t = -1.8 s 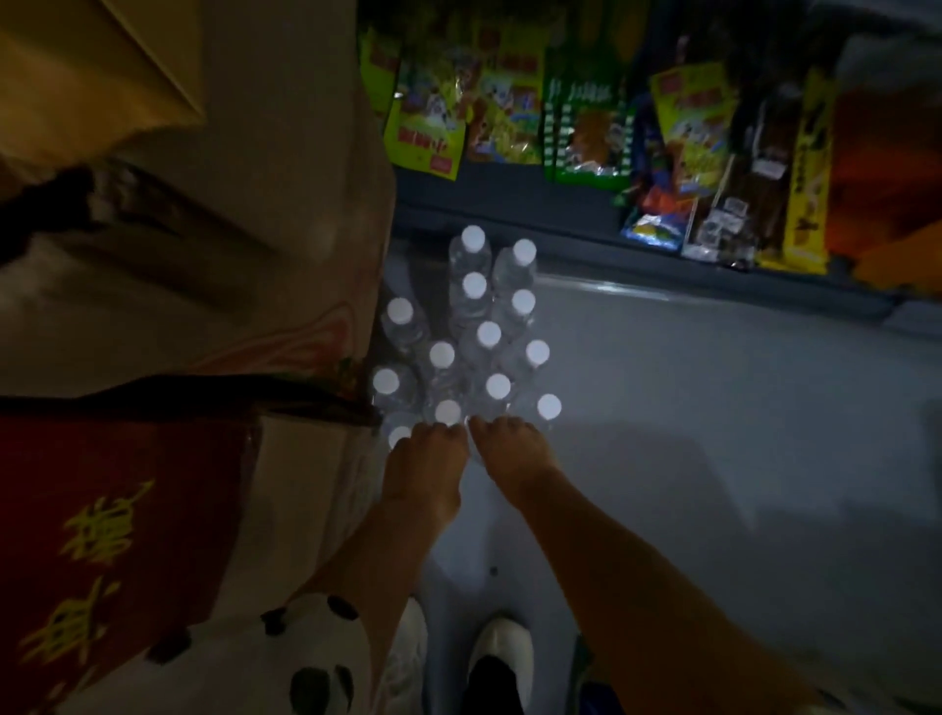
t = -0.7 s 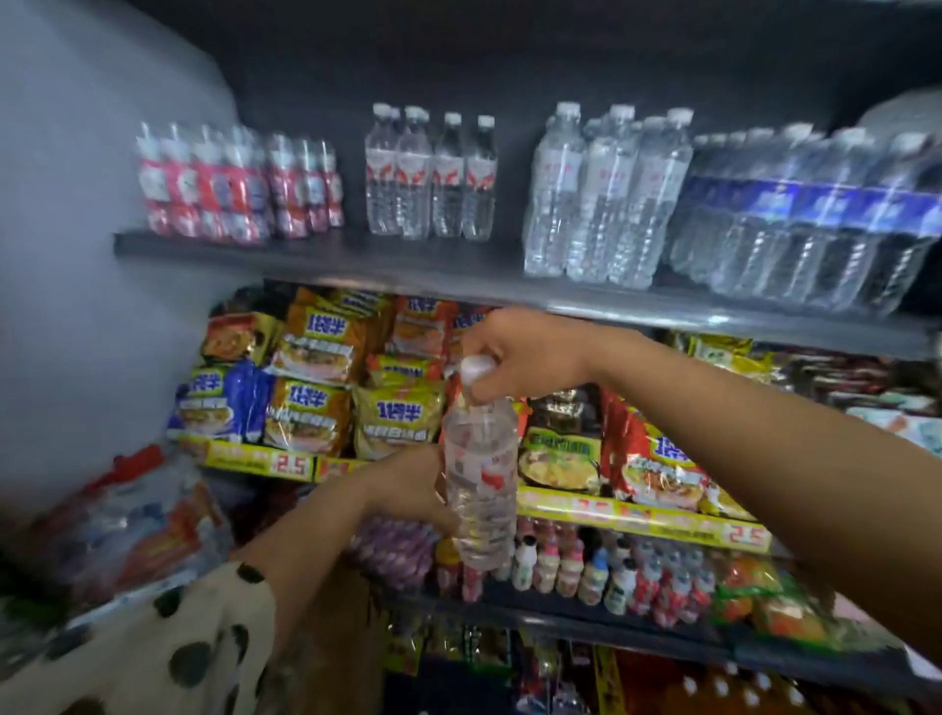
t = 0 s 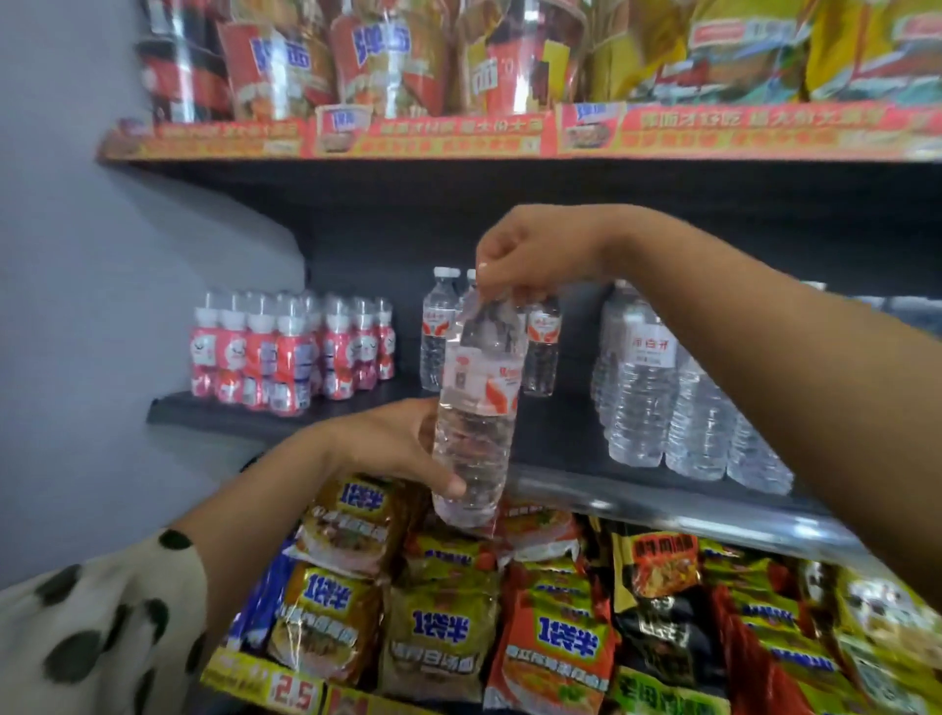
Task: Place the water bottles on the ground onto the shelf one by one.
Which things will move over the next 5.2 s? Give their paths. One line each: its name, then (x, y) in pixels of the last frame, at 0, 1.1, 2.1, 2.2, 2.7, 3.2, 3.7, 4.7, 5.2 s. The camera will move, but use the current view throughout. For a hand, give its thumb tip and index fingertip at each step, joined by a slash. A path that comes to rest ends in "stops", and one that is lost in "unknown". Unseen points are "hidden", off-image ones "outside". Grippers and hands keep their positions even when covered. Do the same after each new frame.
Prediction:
clear water bottle with red and white label: (478, 405) (500, 350) (505, 340) stops
left hand: (460, 492)/(483, 430) (500, 379)/(492, 365) (489, 372)/(478, 356) (477, 368)/(469, 353) (471, 482)/(474, 453) outside outside outside outside
right hand: (477, 293)/(496, 302) (486, 285)/(498, 286) (491, 289)/(498, 261) (502, 295)/(501, 258) (538, 486)/(534, 430) outside outside outside outside

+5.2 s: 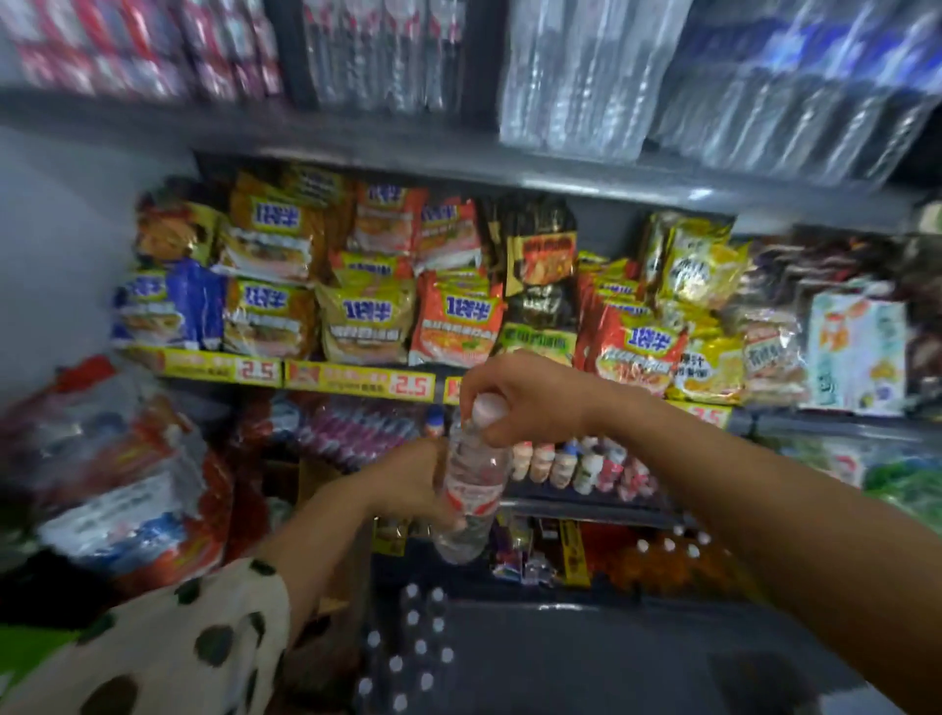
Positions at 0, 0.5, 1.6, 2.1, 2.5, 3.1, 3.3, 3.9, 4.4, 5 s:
clear water bottle with red and white label: (474, 484) (382, 123) (440, 17) (443, 35) (442, 29) (428, 27) stops
clear water bottle with red and white label: (424, 688) hidden hidden hidden hidden hidden hidden hidden hidden (427, 661)
left hand: (462, 530)/(482, 473) (387, 207)/(406, 167) (429, 49)/(421, 36) (422, 58)/(413, 48) (413, 50)/(403, 34) (392, 147)/(385, 118) (405, 231)/(402, 211) (422, 592)/(424, 579) (401, 702)/(403, 679) (411, 682)/(414, 653)
right hand: (480, 438)/(464, 418) (394, 2)/(387, 7) outside outside outside (443, 138)/(437, 98) (467, 240)/(451, 204) (452, 598)/(443, 560) (429, 694)/(421, 660) (436, 656)/(428, 634)

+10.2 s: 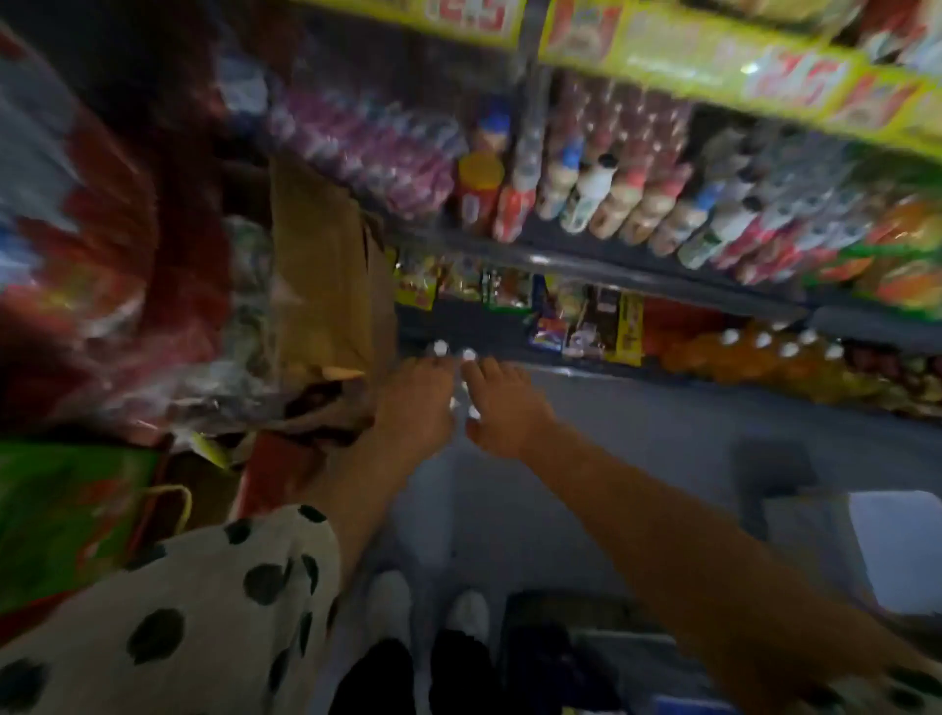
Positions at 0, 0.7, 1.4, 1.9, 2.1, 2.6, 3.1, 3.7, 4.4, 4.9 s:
clear water bottle with red and white label: hidden (420, 455) (511, 373) hidden hidden hidden hidden hidden hidden hidden
left hand: (450, 402)/(447, 377) (406, 464)/(407, 442) (516, 423)/(506, 345) unknown
right hand: (466, 415)/(469, 358) (427, 454)/(413, 428) (528, 354)/(536, 326) unknown

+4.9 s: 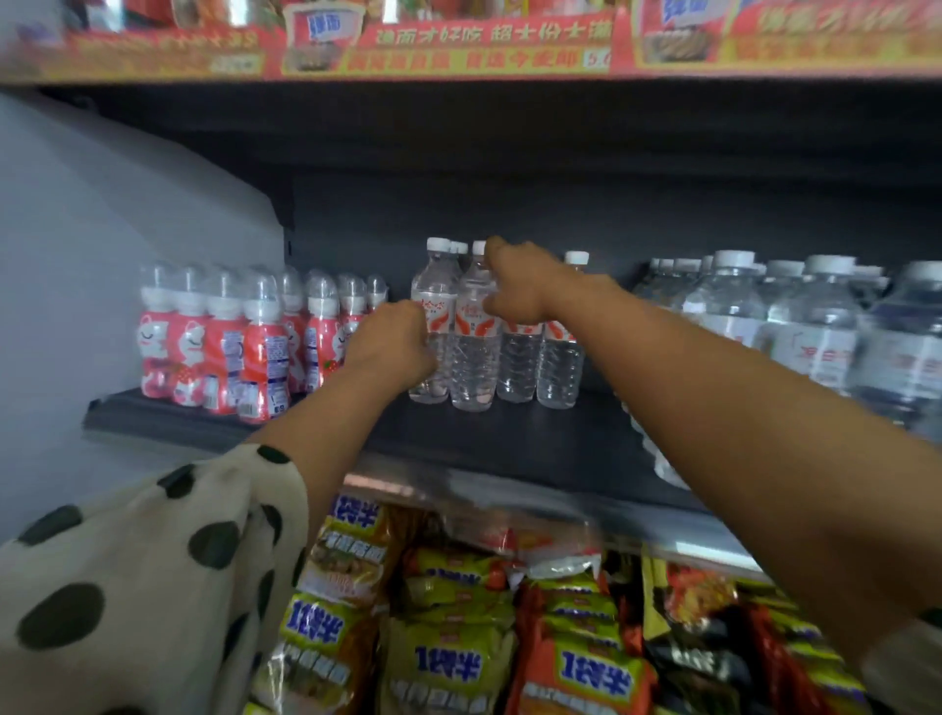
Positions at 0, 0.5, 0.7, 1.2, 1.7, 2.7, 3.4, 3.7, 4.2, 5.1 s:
clear water bottle with red and white label: outside outside outside hidden hidden hidden (568, 652) (546, 360) (533, 341) (524, 336)
left hand: (429, 356)/(416, 351) outside outside outside outside outside outside/(567, 572) (540, 454)/(511, 403) (521, 396)/(503, 390) (509, 388)/(492, 381)
right hand: (486, 297)/(491, 257) outside outside outside outside outside (571, 305)/(627, 315) (547, 202)/(573, 209) (521, 256)/(540, 262) (511, 261)/(531, 237)

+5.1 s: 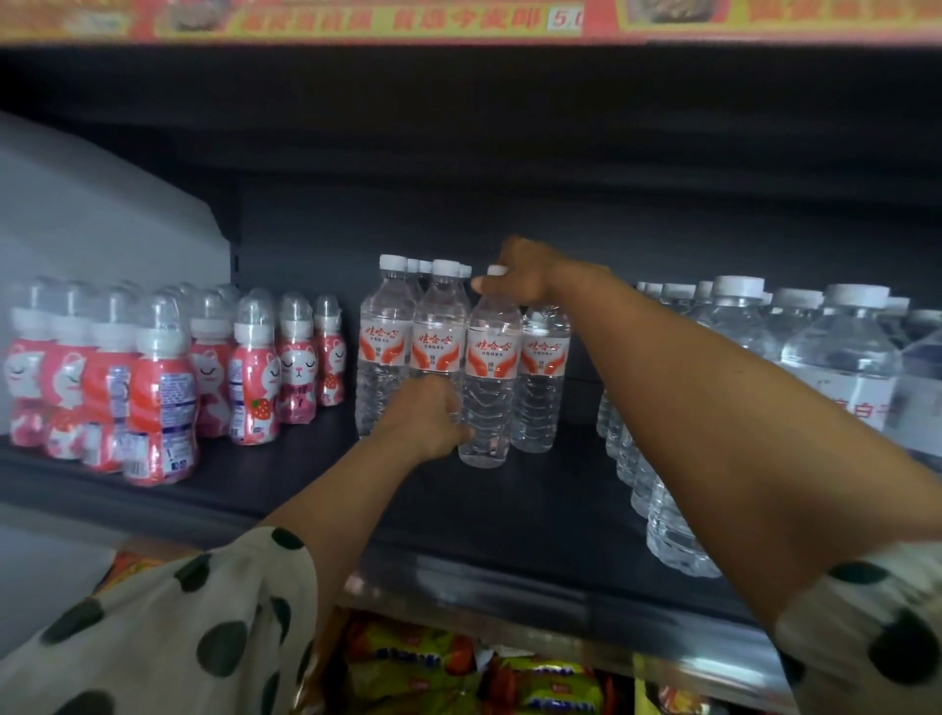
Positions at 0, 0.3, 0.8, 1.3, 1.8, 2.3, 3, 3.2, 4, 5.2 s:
clear water bottle with red and white label: outside outside outside outside outside outside hidden hidden (402, 563) (348, 367)
left hand: (471, 432)/(452, 423) (438, 430)/(425, 417) outside outside outside outside unknown
right hand: (475, 282)/(500, 255) (490, 316)/(507, 266) outside outside outside outside unknown

